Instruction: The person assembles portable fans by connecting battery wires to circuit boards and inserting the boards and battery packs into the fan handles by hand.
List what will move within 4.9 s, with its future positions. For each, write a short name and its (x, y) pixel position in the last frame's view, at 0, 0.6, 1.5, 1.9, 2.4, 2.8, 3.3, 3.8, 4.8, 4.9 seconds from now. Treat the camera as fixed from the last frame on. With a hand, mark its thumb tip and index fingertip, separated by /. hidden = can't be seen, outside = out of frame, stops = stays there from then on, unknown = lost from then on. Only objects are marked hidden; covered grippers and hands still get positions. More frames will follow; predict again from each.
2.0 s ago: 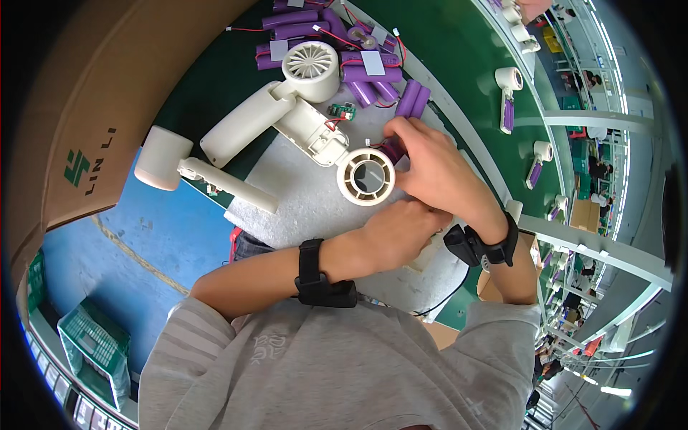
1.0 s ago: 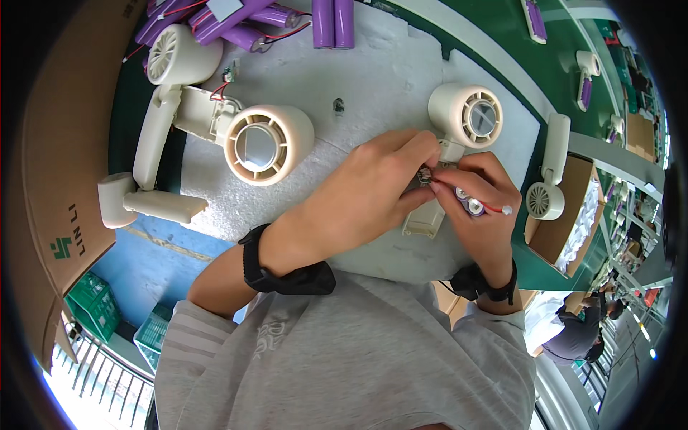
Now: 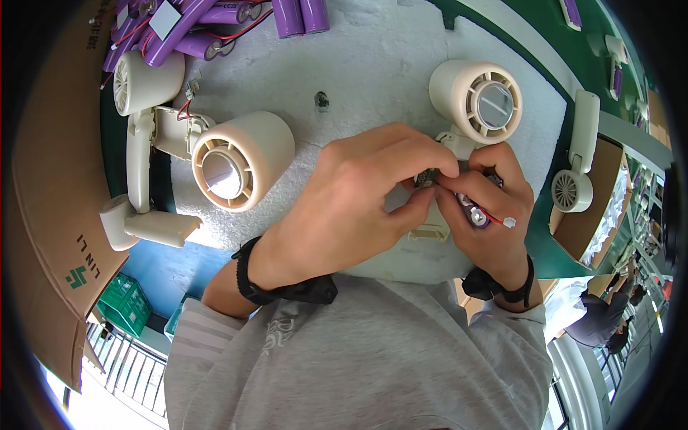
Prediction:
purple battery pack with wires: (478, 211) (497, 201) (498, 203) (499, 203) (503, 204) (500, 202) (502, 200) (490, 205) (493, 193) (492, 196)
small green circuit board: (426, 177) (419, 170) (421, 169) (417, 164) (422, 165) (427, 160) (436, 160) (452, 161) (458, 158) (455, 155)
left hand: (419, 190)/(446, 170) (416, 183)/(434, 171) (434, 187)/(446, 168) (426, 184)/(440, 165) (422, 188)/(443, 168) (418, 186)/(449, 140) (419, 185)/(443, 138) (411, 174)/(453, 141) (415, 171)/(446, 150) (423, 176)/(453, 143)
right hand: (439, 191)/(444, 177) (454, 199)/(470, 179) (451, 190)/(456, 165) (452, 187)/(453, 166) (454, 186)/(455, 166) (451, 191)/(452, 172) (452, 191)/(454, 170) (444, 174)/(463, 142) (453, 167)/(464, 133) (451, 166)/(464, 135)

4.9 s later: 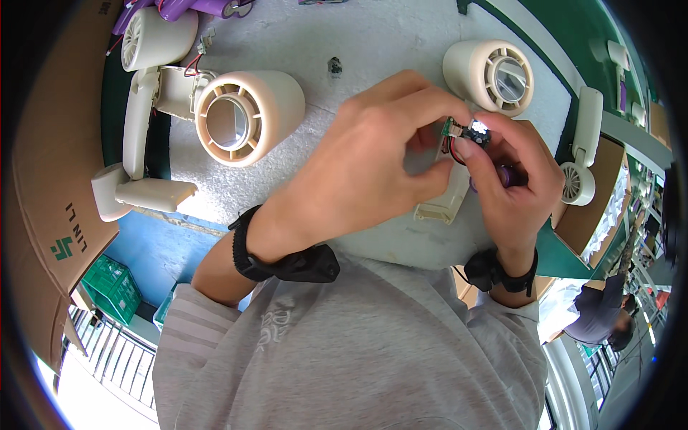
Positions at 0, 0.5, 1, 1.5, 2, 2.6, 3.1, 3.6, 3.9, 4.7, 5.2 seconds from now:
cream handheld fan with open handle: (469, 124) (474, 125) (475, 126) (473, 126) (472, 125) (469, 126) (465, 110) stops
purple battery pack with wires: (501, 176) (507, 181) (509, 181) (510, 181) (519, 173) (497, 192) (500, 150) stops
small green circuit board: (466, 132) (471, 138) (461, 144) (460, 139) (462, 143) (464, 147) (459, 129) stops
white adhesive backing square: hidden hidden hidden hidden hidden (507, 194) (511, 150) (512, 148) (512, 150) (514, 149) (609, 90)
left hand: (432, 151)/(464, 119) (435, 155)/(469, 119) (438, 155)/(465, 118) (431, 149)/(454, 120) (436, 141)/(483, 136) (436, 153)/(476, 138) (430, 138)/(474, 122) (435, 142)/(475, 123) (439, 142)/(478, 122) (436, 138)/(472, 121) (435, 138)/(470, 122)
right hand: (460, 145)/(475, 113) (474, 152)/(487, 130) (471, 154)/(476, 134) (471, 149)/(478, 131) (476, 150)/(496, 135) (477, 207)/(494, 177) (511, 172)/(519, 162) (516, 168)/(515, 156) (520, 170)/(523, 161) (525, 169)/(530, 161) (577, 136)/(584, 132)

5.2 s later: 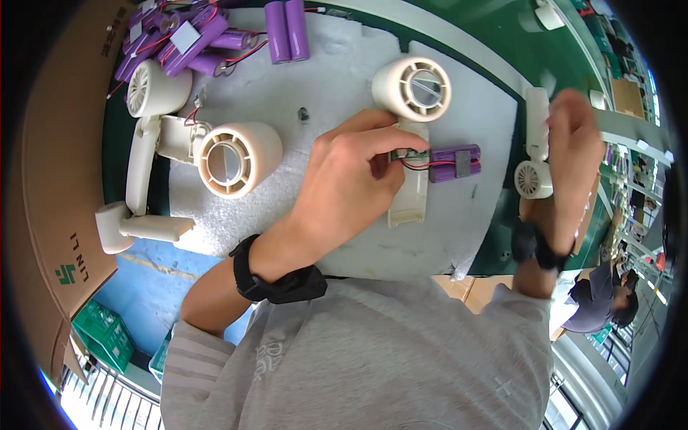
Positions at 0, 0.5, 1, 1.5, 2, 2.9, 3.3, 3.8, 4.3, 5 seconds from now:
cream handheld fan with open handle: (412, 135) (412, 136) (410, 136) (410, 136) (409, 137) (409, 135) (407, 138) (410, 132) (408, 139) outside
purple battery pack with wires: (455, 163) (453, 199) (462, 217) (425, 230) (408, 205) (409, 187) (407, 187) (408, 184) (404, 196) outside
left hand: (392, 165)/(420, 145) (389, 165)/(418, 142) (389, 176)/(417, 143) (390, 176)/(416, 148) (393, 173)/(419, 147) (397, 191)/(417, 149) (394, 205)/(419, 151) (399, 190)/(424, 141) (394, 197)/(420, 145) (415, 200)/(390, 192)
right hand: (524, 136)/(531, 130) (439, 212)/(429, 157) (470, 273)/(429, 179) (423, 273)/(411, 210) (411, 244)/(408, 197) (410, 236)/(420, 203) (414, 228)/(440, 203) (415, 216)/(432, 173) (402, 229)/(404, 174) (320, 49)/outside

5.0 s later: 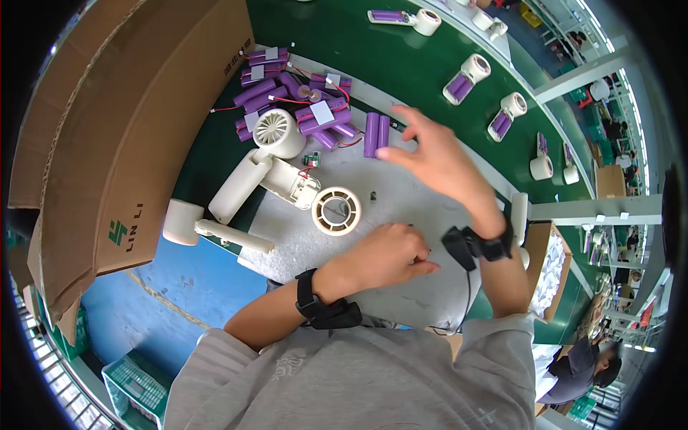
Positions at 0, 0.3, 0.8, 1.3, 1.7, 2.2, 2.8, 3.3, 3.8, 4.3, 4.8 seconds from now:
cream handheld fan with open handle: (519, 228) (519, 228) (519, 228) (518, 226) (445, 218) (436, 224) (432, 228) stops
purple battery pack with wires: (376, 135) (389, 136) (544, 240) (535, 219) (453, 271) (464, 241) (450, 258) (445, 260) (467, 249) (463, 242) (462, 240)
small green circuit board: hidden hidden hidden hidden (427, 210) (418, 235) (417, 239) (414, 244) (413, 244) (410, 238) (418, 235)
left hand: (429, 267)/(412, 261) (432, 272)/(413, 266) (427, 263)/(423, 258) (423, 259)/(423, 252) (424, 247)/(431, 200) (405, 235)/(424, 230) (398, 247)/(422, 243) (412, 257)/(425, 242) (412, 258)/(422, 245) (417, 251)/(421, 239) (419, 250)/(429, 225)
right hand: (389, 155)/(397, 115) (377, 155)/(386, 123) (536, 223)/(541, 199) (523, 218)/(527, 207) (449, 267)/(447, 259) (437, 247)/(450, 216) (424, 255)/(430, 244) (425, 255)/(429, 249) (446, 260)/(451, 244) (433, 257)/(437, 245) (430, 252)/(433, 242)

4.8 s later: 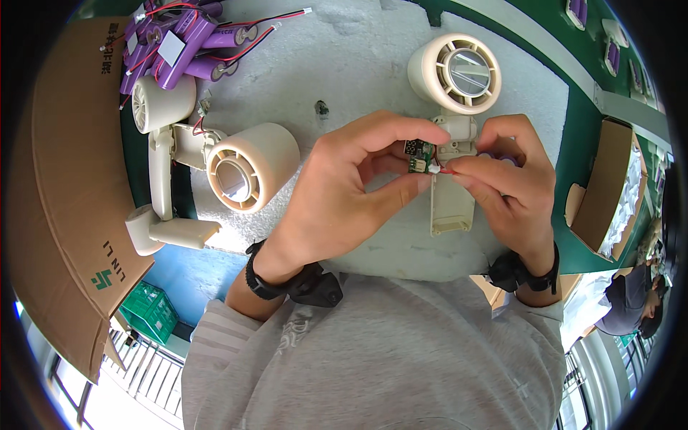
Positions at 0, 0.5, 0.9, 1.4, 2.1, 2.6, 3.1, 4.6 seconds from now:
purple battery pack with wires: (503, 160) (504, 161) (496, 175) (492, 184) (492, 175) (490, 172) (489, 174) (491, 182)
small green circuit board: (419, 155) (429, 148) (434, 150) (448, 151) (454, 142) (453, 143) (449, 145) (441, 148)
left hand: (425, 181)/(438, 134) (422, 179)/(432, 134) (420, 183)/(434, 137) (415, 177)/(441, 127) (416, 161)/(437, 135) (416, 162)/(439, 138) (415, 165)/(437, 135) (420, 163)/(447, 124)
right hand: (452, 172)/(453, 160) (453, 175)/(453, 165) (451, 178)/(458, 173) (456, 169)/(462, 133) (449, 161)/(459, 119) (451, 162)/(455, 122) (444, 158)/(456, 126) (454, 158)/(458, 140)

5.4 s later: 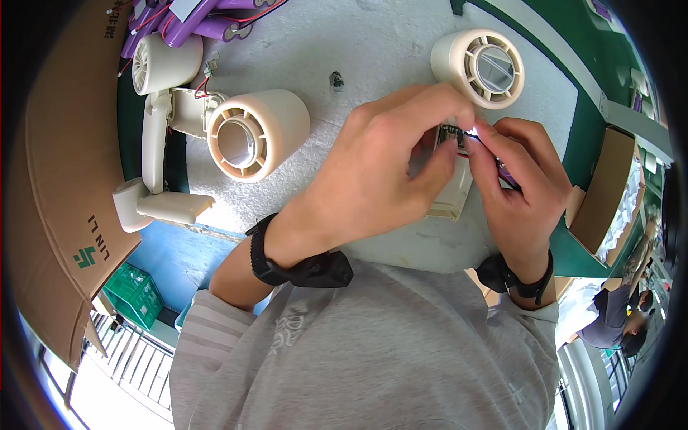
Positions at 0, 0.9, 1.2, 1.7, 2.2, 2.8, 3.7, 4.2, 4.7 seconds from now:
cream handheld fan with open handle: (467, 118) (452, 101) (448, 101) (446, 101) (445, 102) (449, 103) (439, 100) (441, 103) (445, 103)
purple battery pack with wires: (509, 175) (503, 156) (495, 146) (491, 142) (491, 145) (496, 146) (490, 203) (517, 198) (457, 215)
small green circuit board: (457, 134) (450, 120) (444, 120) (446, 121) (445, 124) (451, 123) (447, 118) (451, 121) (455, 121)
white adhesive backing square: hidden (517, 163) (507, 150) (505, 147) (505, 149) (522, 149) hidden hidden hidden
left hand: (440, 149)/(462, 122) (420, 136)/(458, 114) (414, 134)/(450, 113) (413, 135)/(453, 114) (417, 136)/(455, 113) (421, 133)/(455, 110) (414, 136)/(449, 105) (424, 147)/(451, 111) (425, 142)/(459, 114)
right hand: (469, 141)/(477, 126) (502, 171)/(506, 125) (511, 155)/(520, 145) (506, 163)/(511, 152) (508, 167)/(515, 158) (540, 151)/(546, 145) (496, 220)/(468, 123) (531, 268)/(473, 144) (451, 253)/(454, 178)

